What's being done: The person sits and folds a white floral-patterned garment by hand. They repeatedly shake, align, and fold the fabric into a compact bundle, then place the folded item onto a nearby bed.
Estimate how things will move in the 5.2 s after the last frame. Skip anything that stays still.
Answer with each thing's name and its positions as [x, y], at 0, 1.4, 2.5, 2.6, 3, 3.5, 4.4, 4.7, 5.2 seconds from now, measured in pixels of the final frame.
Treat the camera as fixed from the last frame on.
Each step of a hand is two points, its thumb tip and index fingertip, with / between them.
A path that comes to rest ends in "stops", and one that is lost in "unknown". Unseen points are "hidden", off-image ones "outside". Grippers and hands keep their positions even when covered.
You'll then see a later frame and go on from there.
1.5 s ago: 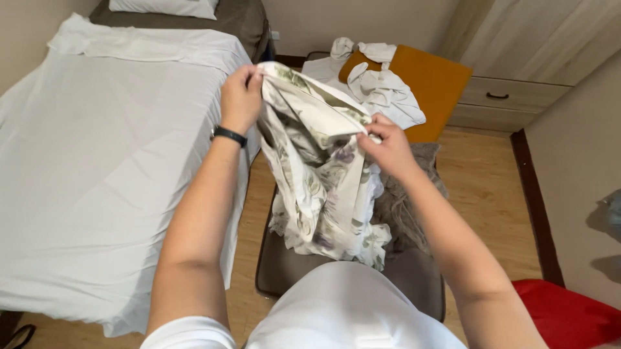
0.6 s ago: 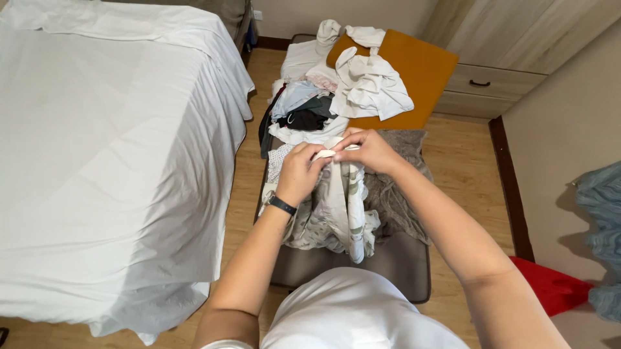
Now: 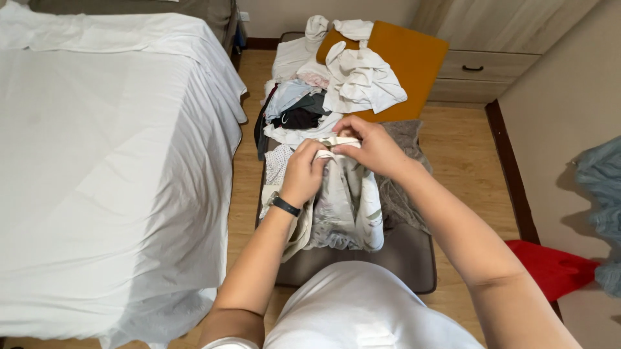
white floral-patterned cloth: [338, 199] [325, 186] [320, 172] [326, 170] [327, 171] [325, 177] [330, 174] [337, 192] [345, 208]
left hand: [327, 155]/[327, 154] [300, 121]/[296, 121] [281, 89]/[278, 92] [286, 93]/[282, 93] [295, 91]/[294, 88] [310, 97]/[308, 93] [278, 124]/[277, 120] [323, 150]/[319, 135] [334, 168]/[338, 157]
right hand: [335, 152]/[335, 130] [354, 171]/[342, 166] [367, 174]/[359, 179] [400, 156]/[388, 153] [380, 156]/[368, 155] [349, 151]/[341, 141] [356, 137]/[356, 133] [346, 139]/[346, 134] [341, 167]/[346, 162]

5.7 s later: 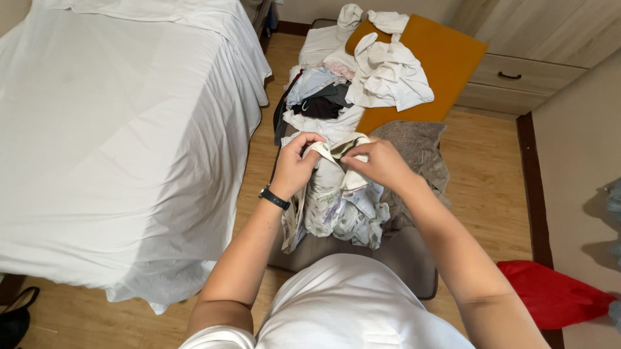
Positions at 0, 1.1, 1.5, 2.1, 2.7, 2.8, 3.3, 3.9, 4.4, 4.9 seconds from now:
white floral-patterned cloth: [336, 196] [320, 193] [322, 192] [337, 212] [336, 208] [336, 206] [334, 198] [337, 194] [333, 201] [328, 200]
left hand: [316, 149]/[325, 139] [299, 132]/[308, 127] [285, 129]/[294, 123] [339, 183]/[339, 171] [343, 180]/[344, 176] [338, 176]/[340, 174] [326, 164]/[327, 164] [322, 158]/[322, 157] [324, 158]/[337, 159] [310, 140]/[321, 141]
right hand: [340, 164]/[343, 161] [331, 197]/[333, 193] [332, 182]/[336, 179] [341, 187]/[343, 180] [345, 174]/[345, 173] [347, 173]/[349, 171] [366, 161]/[366, 147] [370, 139]/[373, 134] [349, 166]/[333, 165] [335, 185]/[340, 180]

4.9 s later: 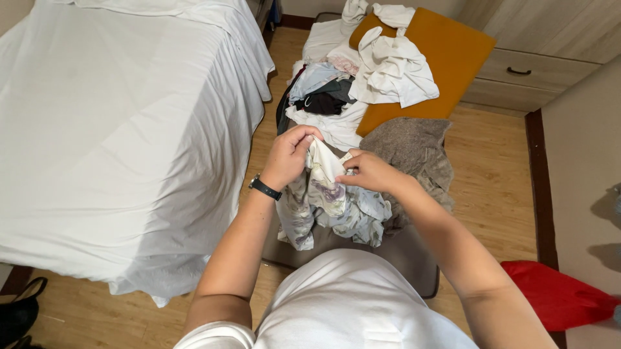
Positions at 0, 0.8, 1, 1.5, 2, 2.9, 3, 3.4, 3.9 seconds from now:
white floral-patterned cloth: [330, 197] [337, 201] [335, 199] [335, 202] [338, 201] [336, 195] [336, 194] [327, 181] [350, 183]
left hand: [311, 136]/[322, 137] [342, 166]/[343, 159] [332, 159]/[338, 158] [325, 147]/[333, 145] [347, 173]/[342, 162] [355, 136]/[348, 127] [353, 131]/[349, 126] [362, 123]/[359, 115] [366, 136]/[363, 130]
right hand: [337, 181]/[342, 176] [345, 165]/[345, 164] [357, 151]/[352, 152] [343, 181]/[344, 157] [368, 137]/[366, 133] [362, 126]/[360, 116] [362, 123]/[361, 109] [384, 81]/[376, 70] [404, 67]/[394, 71]

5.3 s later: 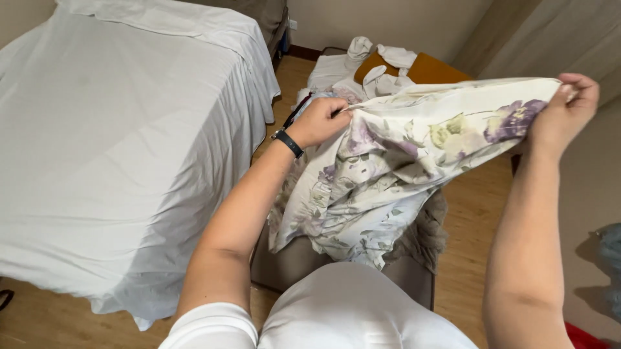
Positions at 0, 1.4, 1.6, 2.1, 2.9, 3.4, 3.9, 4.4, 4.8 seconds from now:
white floral-patterned cloth: [378, 160] [335, 177] [336, 167] [337, 171] [322, 175] [319, 174] [326, 172] [339, 167] [318, 174]
left hand: [350, 113]/[331, 120] [334, 132]/[342, 112] [319, 106]/[324, 90] [333, 129]/[343, 126] [344, 105]/[342, 106] [332, 114]/[328, 119] [325, 156]/[321, 147] [314, 125]/[309, 128] [341, 121]/[334, 121]
right hand: [566, 90]/[566, 81] [340, 128]/[351, 120] [354, 125]/[367, 120] [350, 117]/[362, 118] [334, 122]/[338, 86] [327, 125]/[337, 107] [333, 120]/[346, 112] [397, 110]/[413, 109] [320, 138]/[337, 95]

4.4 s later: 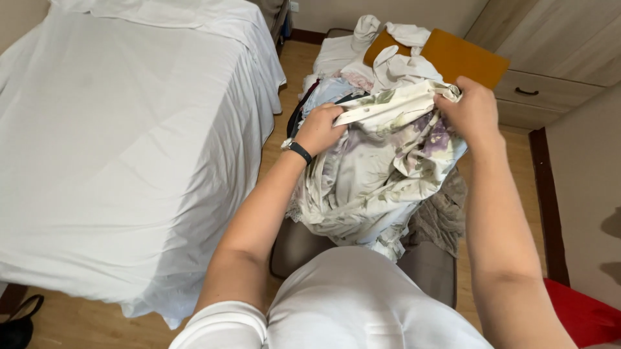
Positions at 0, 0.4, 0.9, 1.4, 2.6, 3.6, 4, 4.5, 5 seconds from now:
white floral-patterned cloth: [374, 165] [357, 177] [375, 167] [402, 159] [376, 164] [358, 178] [358, 165] [363, 178] [360, 182]
left hand: [346, 123]/[340, 126] [379, 119]/[370, 119] [346, 146]/[352, 135] [329, 144]/[325, 145] [364, 93]/[358, 95] [334, 108]/[334, 108] [319, 106]/[315, 104] [349, 112]/[334, 114] [346, 115]/[344, 116]
right hand: [435, 102]/[452, 99] [361, 140]/[375, 91] [402, 98]/[410, 90] [514, 74]/[518, 80] [427, 108]/[437, 91] [346, 155]/[354, 137] [404, 120]/[410, 111] [348, 137]/[355, 129] [371, 145]/[370, 133]

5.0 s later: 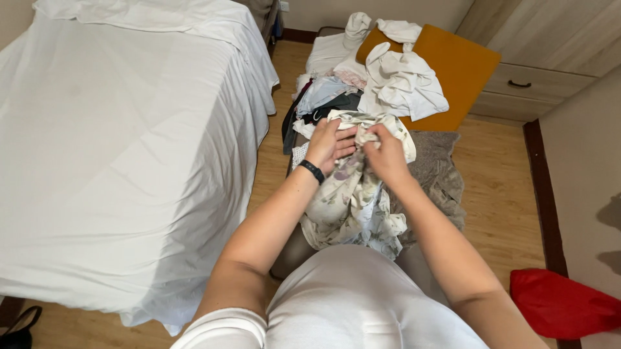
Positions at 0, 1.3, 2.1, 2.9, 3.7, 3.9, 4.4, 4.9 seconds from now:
white floral-patterned cloth: [355, 184] [386, 190] [382, 144] [365, 143] [363, 175] [363, 176] [357, 162] [353, 165]
left hand: [338, 119]/[337, 119] [307, 186]/[306, 188] [300, 26]/[296, 6] [295, 41]/[267, 29] [407, 140]/[408, 115] [403, 137]/[396, 132] [384, 104]/[390, 95] [362, 96]/[374, 89]
right hand: [364, 148]/[363, 135] [513, 112]/[510, 136] [512, 105]/[521, 123] [453, 53]/[453, 80] [394, 75]/[401, 84] [394, 73]/[400, 81] [388, 133]/[424, 93] [397, 131]/[392, 119]

